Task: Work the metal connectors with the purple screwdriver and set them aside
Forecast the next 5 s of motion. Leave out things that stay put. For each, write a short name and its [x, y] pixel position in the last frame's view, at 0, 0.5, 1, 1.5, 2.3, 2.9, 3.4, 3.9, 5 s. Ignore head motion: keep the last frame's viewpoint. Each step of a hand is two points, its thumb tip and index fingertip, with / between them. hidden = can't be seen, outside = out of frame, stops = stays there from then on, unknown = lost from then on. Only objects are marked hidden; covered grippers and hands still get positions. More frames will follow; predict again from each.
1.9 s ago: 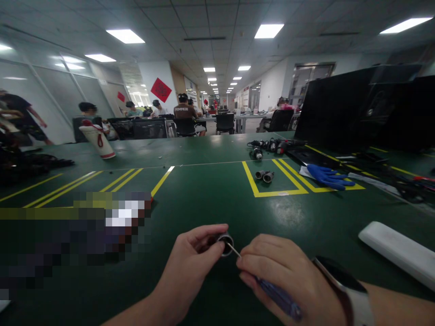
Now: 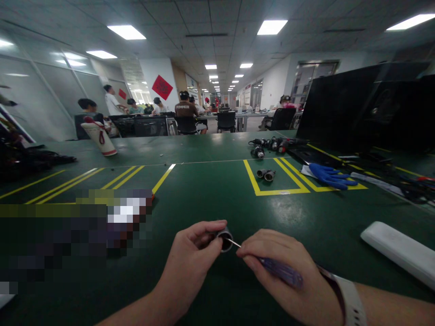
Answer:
purple-handled screwdriver: [264, 262] [265, 284] [270, 278] [272, 199] [283, 176] [284, 178] [284, 185] [296, 217] [293, 249]
round metal connector: [224, 240] [222, 242] [222, 236] [260, 187] [281, 176] [280, 176] [280, 179] [263, 171] [263, 171]
round metal connector: [260, 173] [260, 173] [260, 173] [260, 173] [254, 189] [250, 198] [243, 265] [239, 254] [237, 252]
left hand: [227, 238]/[229, 224] [224, 238]/[230, 230] [226, 233]/[229, 224] [250, 189]/[247, 179] unknown
right hand: [249, 260]/[238, 260] [250, 279]/[237, 279] [256, 275]/[238, 266] [263, 196]/[257, 193] [276, 175]/[276, 171] [277, 177]/[278, 173] [280, 186]/[275, 178] [279, 209]/[275, 221] [285, 225]/[291, 257]

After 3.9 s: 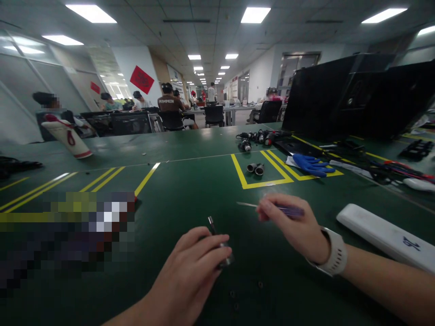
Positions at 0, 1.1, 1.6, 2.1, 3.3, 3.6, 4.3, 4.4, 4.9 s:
purple-handled screwdriver: [275, 209] [273, 240] [272, 300] [262, 312] [262, 263] [275, 271] [260, 297] [260, 299] [261, 303]
round metal connector: [222, 251] [220, 250] [221, 258] [219, 262] [214, 251] [215, 253] [216, 262] stops
left hand: [211, 265]/[234, 255] [225, 260]/[226, 233] [227, 261]/[230, 241] [222, 264]/[229, 249] [222, 251]/[224, 232] [222, 254]/[226, 234] [224, 256]/[231, 243] stops
right hand: [260, 203]/[257, 215] [265, 218]/[271, 248] [255, 294]/[254, 317] [239, 313]/outside [250, 243]/[258, 279] [260, 263]/[260, 292] [249, 294]/[242, 311] [248, 301]/[242, 315] [244, 301]/[241, 313]

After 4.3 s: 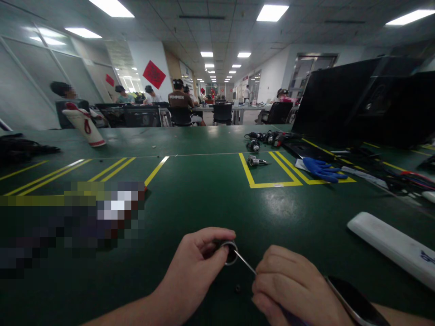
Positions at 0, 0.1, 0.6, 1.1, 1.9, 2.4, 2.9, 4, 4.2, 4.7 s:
purple-handled screwdriver: [272, 292] [272, 293] [271, 297] [277, 275] [272, 253] [283, 281] [277, 295] [302, 279] [296, 246] [231, 181]
round metal connector: [228, 253] [228, 253] [229, 254] [223, 240] [227, 241] [231, 245] [230, 250] [229, 240] [218, 221] [206, 188]
left hand: [233, 249]/[240, 238] [233, 248]/[240, 238] [232, 249]/[241, 239] [226, 242]/[231, 225] [229, 247]/[231, 226] [232, 249]/[235, 233] [230, 249]/[239, 239] [240, 262]/[236, 228] [230, 232]/[227, 209] [223, 189]/[217, 186]
right hand: [260, 287]/[253, 303] [259, 293]/[252, 306] [256, 293]/[250, 305] [255, 262]/[267, 298] [260, 229]/[269, 262] [265, 278]/[261, 298] [260, 286]/[252, 301] [285, 274]/[273, 286] [278, 237]/[276, 259] [235, 170]/[232, 181]

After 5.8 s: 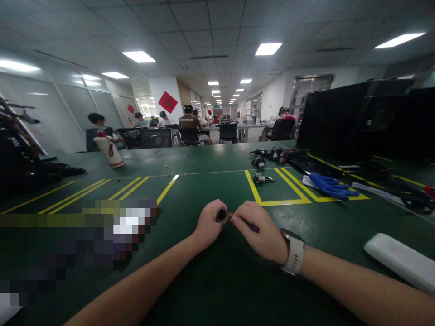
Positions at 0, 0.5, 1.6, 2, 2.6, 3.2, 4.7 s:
purple-handled screwdriver: [244, 221] [243, 212] stops
right hand: [235, 219]/[235, 229] [240, 207]/[237, 219] [242, 204]/[238, 215] [237, 210]/[237, 222] [238, 209]/[236, 219] [239, 207]/[237, 216] [241, 208]/[237, 216]

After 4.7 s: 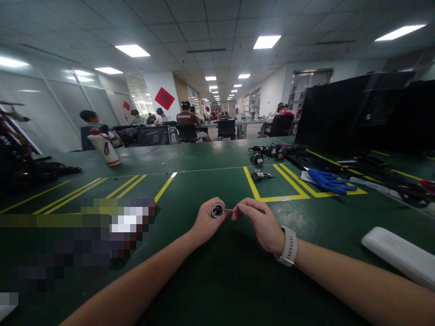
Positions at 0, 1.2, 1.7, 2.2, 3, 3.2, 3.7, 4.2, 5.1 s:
purple-handled screwdriver: [242, 209] [245, 214] [241, 222] [240, 225] [242, 222] [243, 210] [244, 204] [236, 214] [286, 172]
round metal connector: [217, 210] [216, 210] [216, 210] [217, 210] [213, 208] [211, 205] [209, 205] [224, 215] [283, 176]
left hand: [229, 213]/[224, 215] [228, 211]/[223, 213] [228, 209]/[221, 214] [228, 209]/[222, 214] [229, 208]/[222, 210] [227, 206]/[221, 208] [226, 204]/[220, 206] [232, 225]/[233, 210] [231, 219]/[234, 196]
right hand: [239, 205]/[234, 213] [238, 207]/[235, 218] [233, 217]/[230, 229] [232, 221]/[231, 231] [233, 217]/[230, 226] [238, 205]/[233, 214] [248, 197]/[245, 204] [227, 226]/[228, 216] [280, 176]/[280, 173]

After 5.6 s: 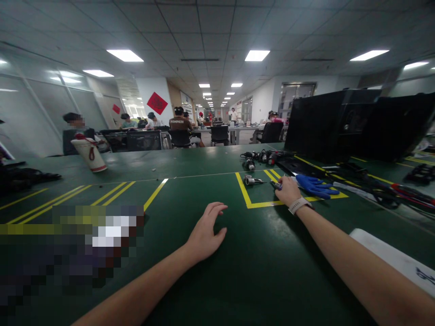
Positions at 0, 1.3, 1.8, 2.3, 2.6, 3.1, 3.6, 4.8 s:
purple-handled screwdriver: [279, 186] [241, 209] [242, 209] [237, 223] [239, 232] stops
round metal connector: [253, 181] [232, 210] [211, 218] [209, 222] stops
round metal connector: [279, 183] [270, 187] stops
left hand: [224, 228]/[229, 207] [226, 231]/[230, 207] [221, 219]/[221, 213] [221, 220]/[215, 224] [223, 221]/[215, 227] [222, 220]/[214, 225] [223, 222]/[215, 226] [219, 221]/[214, 227]
right hand: [275, 182]/[277, 178] [236, 215]/[234, 212] [236, 212]/[229, 209] [235, 223]/[233, 228] [232, 231]/[229, 237] stops

